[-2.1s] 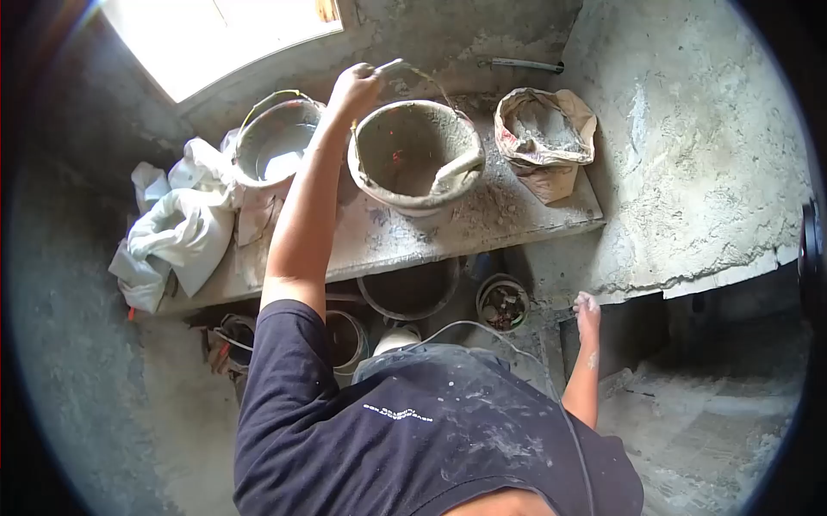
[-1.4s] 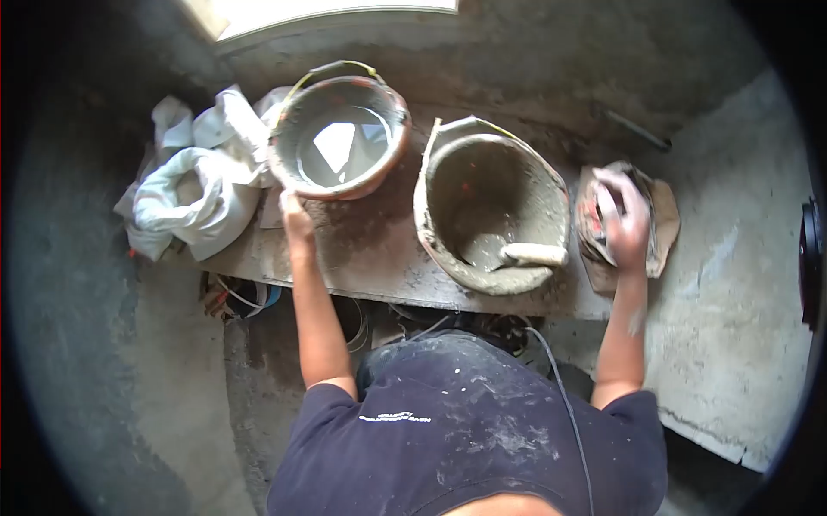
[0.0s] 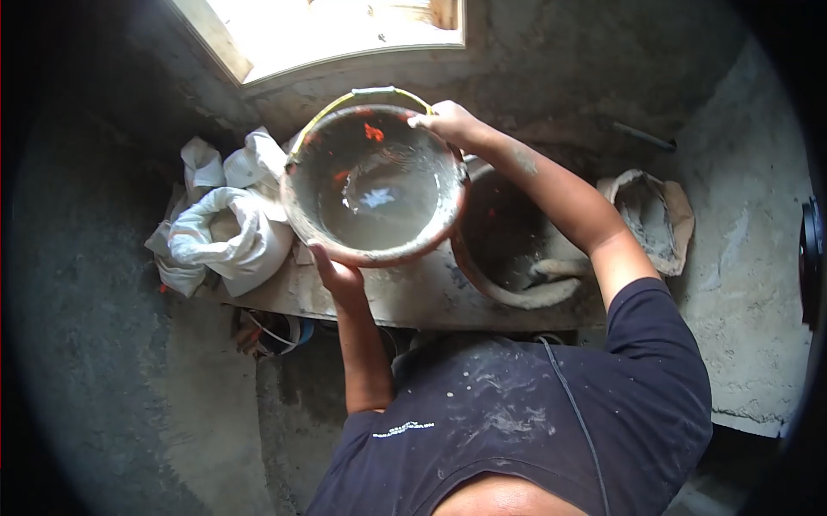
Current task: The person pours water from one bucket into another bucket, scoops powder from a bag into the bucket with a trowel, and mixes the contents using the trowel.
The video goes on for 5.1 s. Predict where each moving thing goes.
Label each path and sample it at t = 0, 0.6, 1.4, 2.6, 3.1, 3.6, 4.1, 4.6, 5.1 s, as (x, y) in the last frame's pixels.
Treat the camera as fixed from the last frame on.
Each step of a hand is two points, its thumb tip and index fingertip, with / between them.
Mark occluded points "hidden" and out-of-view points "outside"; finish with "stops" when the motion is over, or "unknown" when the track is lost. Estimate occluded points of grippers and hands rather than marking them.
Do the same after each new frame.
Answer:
orange bucket of water: (373, 186) (428, 178) (441, 182) (368, 207) (373, 214) stops
trowel with a wooden handle: (540, 270) (540, 270) (540, 270) (540, 270) (540, 270) (539, 271) (525, 255) (519, 251) (526, 258)
left hand: (300, 243)/(310, 209) (436, 222)/(374, 192) (458, 233)/(407, 190) (304, 247)/(315, 227) (290, 287)/(295, 272) (296, 254)/(303, 260) (492, 397)/(507, 400) (454, 394)/(488, 409) (427, 409)/(480, 400)
right hand: (411, 122)/(426, 135) (461, 113)/(460, 110) (480, 108)/(476, 124) (394, 126)/(416, 147) (514, 200)/(520, 184) (595, 257)/(606, 261) (562, 245)/(575, 238) (552, 238)/(563, 230) (557, 255)/(571, 245)

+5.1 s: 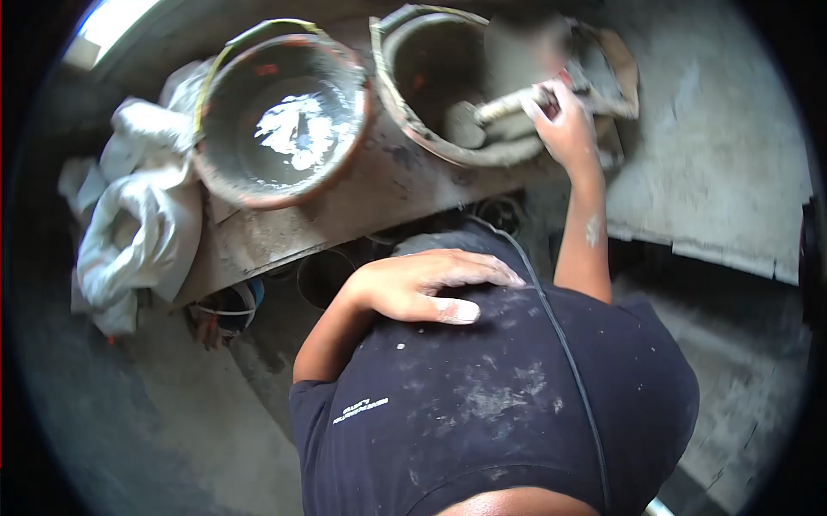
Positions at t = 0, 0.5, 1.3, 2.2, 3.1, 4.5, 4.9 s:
trowel with a wooden handle: (483, 115) (491, 125) (484, 131) (480, 130) (487, 130) stops
left hand: (475, 327)/(517, 288) (496, 332)/(517, 290) (383, 440)/(447, 361) (407, 357)/(433, 336) (514, 329)/(503, 316) (586, 391)/(605, 349) (590, 312)/(575, 273)
right hand: (525, 103)/(536, 91) (536, 122)/(542, 115) (538, 128)/(542, 114) (532, 128)/(533, 109) (542, 129)/(539, 107) (546, 162)/(534, 135) (549, 163)/(537, 138)

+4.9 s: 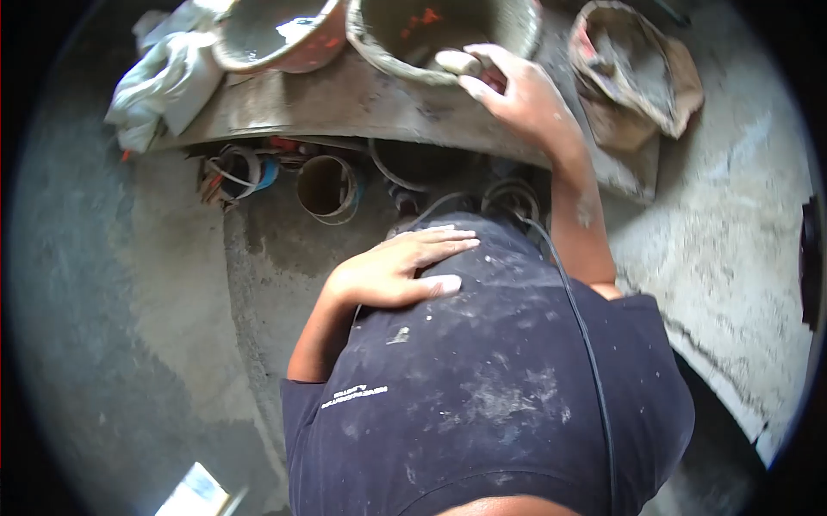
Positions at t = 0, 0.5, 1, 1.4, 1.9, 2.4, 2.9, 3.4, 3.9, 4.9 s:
trowel with a wooden handle: (446, 61) (459, 64) (458, 60) (452, 46) outside (593, 66) (678, 105) (648, 87) (643, 79) (663, 91)
left hand: (454, 292)/(475, 242) (459, 298)/(478, 272) (466, 301)/(467, 285) (425, 253)/(410, 253) (342, 226)/(354, 239) (337, 196)/(348, 209) (534, 166)/(520, 170) (596, 49)/(586, 39) (591, 48)/(595, 60) (358, 67)/(350, 53)
right hand: (467, 82)/(472, 58) (471, 88)/(478, 61) (450, 72)/(466, 64) (459, 39)/(464, 24) outside (563, 104)/(574, 98) (667, 124)/(676, 130) (649, 100)/(656, 99) (642, 82)/(642, 94) (676, 111)/(667, 113)

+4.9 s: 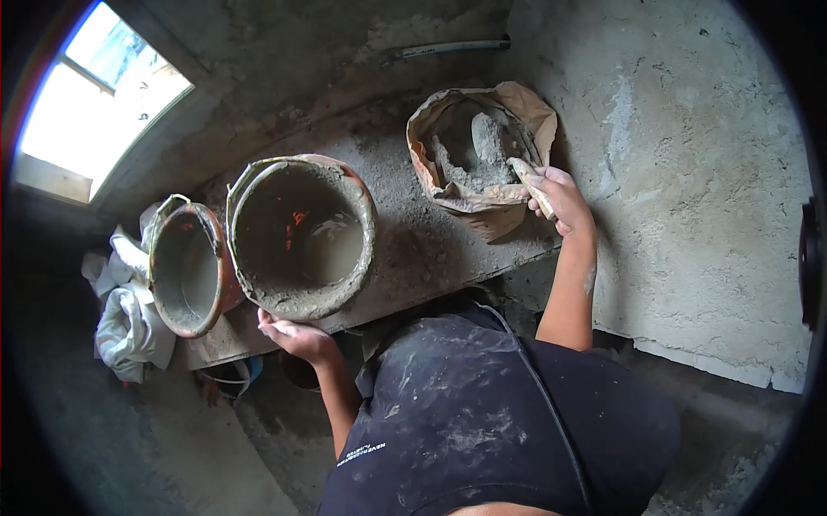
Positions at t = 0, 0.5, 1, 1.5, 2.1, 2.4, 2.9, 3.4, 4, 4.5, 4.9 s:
cement-crusted mixing bucket: (302, 236) (309, 229) (335, 234) (351, 218) (354, 217) (350, 219) (344, 221) (326, 222) stops
trowel with a wooden handle: (509, 161) (506, 158) (491, 158) (496, 157) (385, 214) (369, 211) (372, 191) (538, 160) (516, 164) (502, 159) (495, 158)
left hand: (263, 326)/(254, 307) (253, 306)/(265, 270) (278, 305)/(323, 277) (331, 276)/(356, 263) (342, 272)/(382, 272) (333, 277)/(376, 274) (314, 274)/(348, 262) (274, 269)/(285, 252) stops
right hand: (529, 174)/(525, 179) (529, 174)/(524, 174) (514, 170)/(510, 171) (522, 174)/(517, 172) (404, 221)/(412, 215) (398, 225)/(394, 220) (425, 213)/(404, 193) (548, 190)/(555, 174) (521, 176)/(524, 164) (507, 166)/(517, 171) (500, 160)/(508, 173)

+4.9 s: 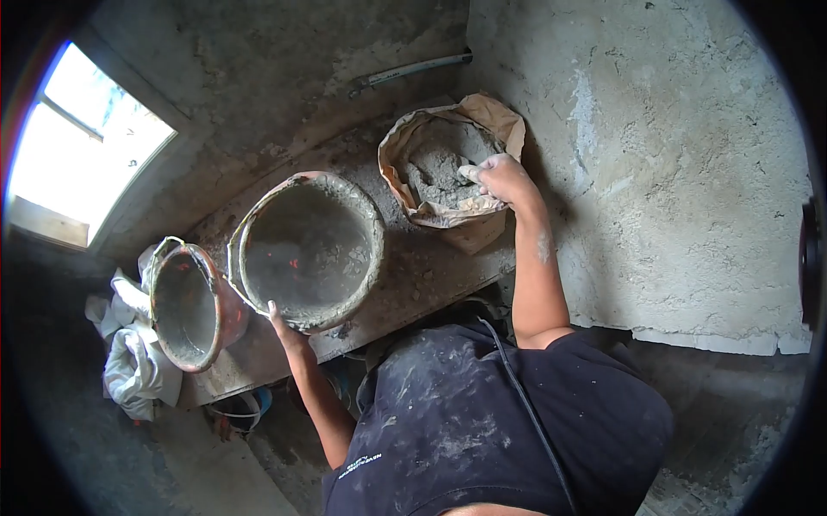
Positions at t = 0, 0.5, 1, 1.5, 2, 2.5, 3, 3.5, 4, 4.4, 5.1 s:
trowel with a wooden handle: (467, 172) (477, 166) (481, 165) (426, 174) (333, 226) (307, 236) (438, 165) (509, 162) (480, 170) stops
right hand: (470, 173)/(480, 184) (511, 171)/(506, 176) (518, 171)/(513, 174) (474, 178)/(466, 174) (344, 227)/(361, 220) (345, 245)/(329, 242) (484, 201)/(478, 179) (518, 186)/(523, 166) (489, 180)/(494, 169) (476, 172)/(485, 174) (511, 172)/(504, 171)

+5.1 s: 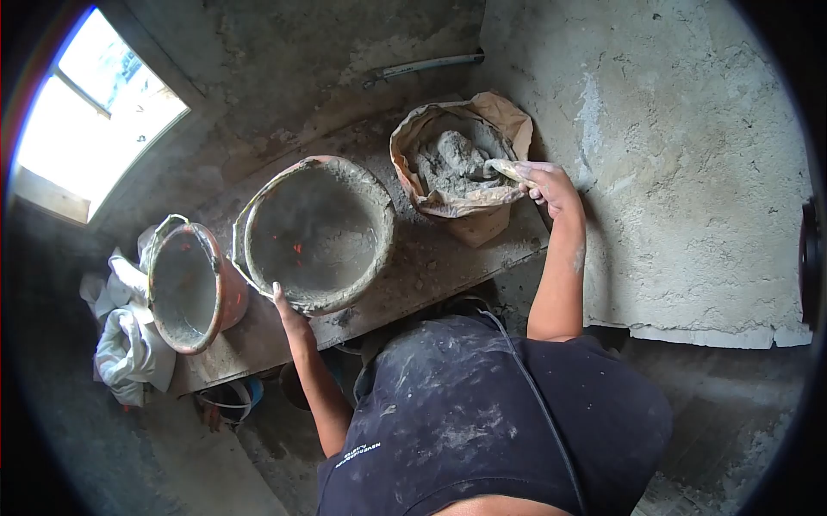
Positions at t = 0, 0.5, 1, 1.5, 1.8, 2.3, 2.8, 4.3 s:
cement-crusted mixing bucket: (319, 235) (320, 234) (321, 233) (321, 232) (321, 236) (312, 239) (309, 249) (353, 214)
trowel with a wooden handle: (487, 164) (497, 159) (487, 157) (469, 154) (371, 200) (310, 248) (339, 232) (376, 231)
right hand: (519, 167)/(511, 166) (533, 169)/(524, 165) (527, 165)/(518, 161) (517, 162)/(506, 155) (423, 198)/(410, 190) (322, 255)/(319, 242) (383, 277)/(374, 252) (414, 222)/(394, 230)

